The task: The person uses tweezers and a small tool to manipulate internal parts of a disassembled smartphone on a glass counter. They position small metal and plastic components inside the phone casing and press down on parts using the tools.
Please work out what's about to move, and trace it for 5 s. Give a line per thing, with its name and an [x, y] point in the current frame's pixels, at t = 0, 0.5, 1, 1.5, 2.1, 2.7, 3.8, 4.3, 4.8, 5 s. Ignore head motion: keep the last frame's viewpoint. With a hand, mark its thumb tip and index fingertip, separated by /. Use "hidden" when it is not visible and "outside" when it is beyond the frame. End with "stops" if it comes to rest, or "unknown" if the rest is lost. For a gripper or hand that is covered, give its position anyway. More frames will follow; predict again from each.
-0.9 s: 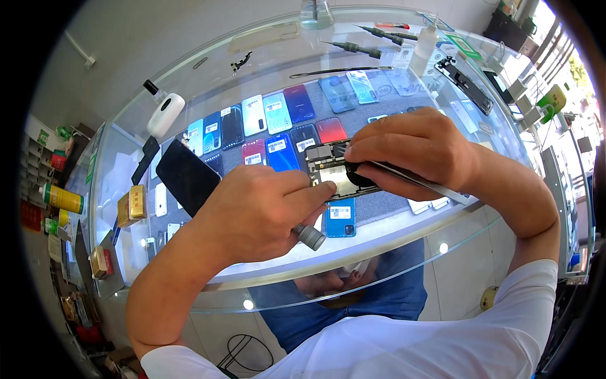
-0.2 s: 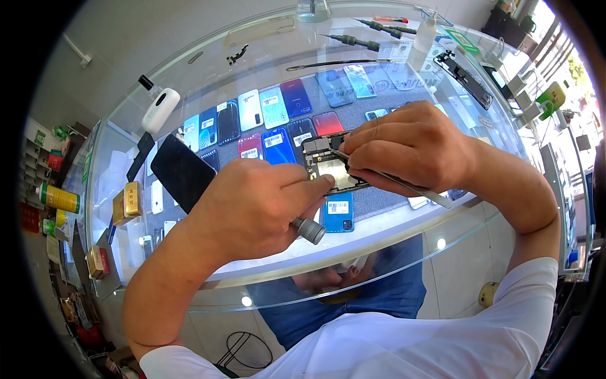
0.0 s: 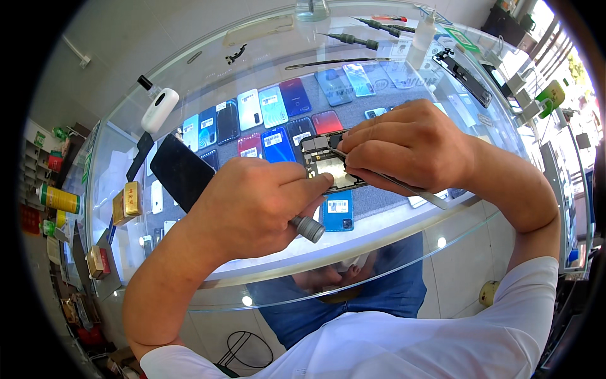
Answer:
disassembled smartphone casing: [357, 161] [356, 162] [357, 160] [357, 161] [361, 162] [369, 163] [369, 163] [381, 164] stops
metal tweezers: [390, 179] [389, 182] [387, 186] [390, 180] [385, 184] [381, 183] [387, 159] [378, 93] [388, 125] [395, 142]
gray precision screwdriver: [304, 226] [303, 224] [306, 222] [306, 222] [308, 226] [323, 228] stops
left hand: [306, 206]/[327, 184] [305, 205]/[328, 183] [307, 204]/[330, 182] [305, 204]/[328, 183] [306, 208]/[335, 183] [312, 207]/[342, 186] stops
right hand: [361, 171]/[375, 161] [363, 167]/[362, 159] [364, 168]/[362, 161] [368, 169]/[369, 160] [354, 172]/[355, 161] [351, 176]/[352, 165] [349, 162]/[351, 154] [339, 141]/[347, 134] [344, 155]/[352, 143] [354, 168]/[355, 153]

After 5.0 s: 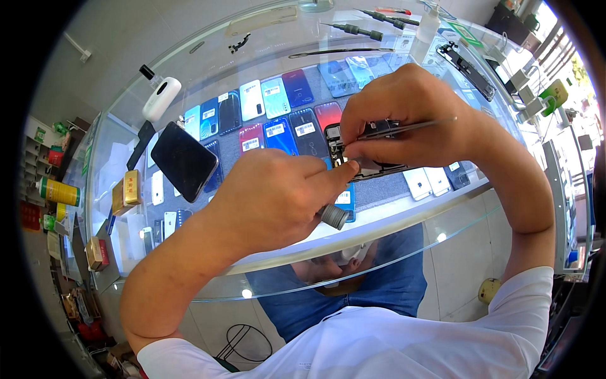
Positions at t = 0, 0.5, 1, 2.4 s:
metal tweezers: [400, 130] [409, 99] [405, 101] [393, 150]
gray precision screwdriver: [329, 214] [313, 185] [315, 204] [330, 210]
left hand: [315, 197]/[346, 170] [330, 187]/[327, 133] [329, 193]/[322, 150] [340, 191]/[332, 143]
right hand: [358, 155]/[359, 140] [356, 125]/[360, 114] [356, 124]/[358, 111] [357, 154]/[356, 141]

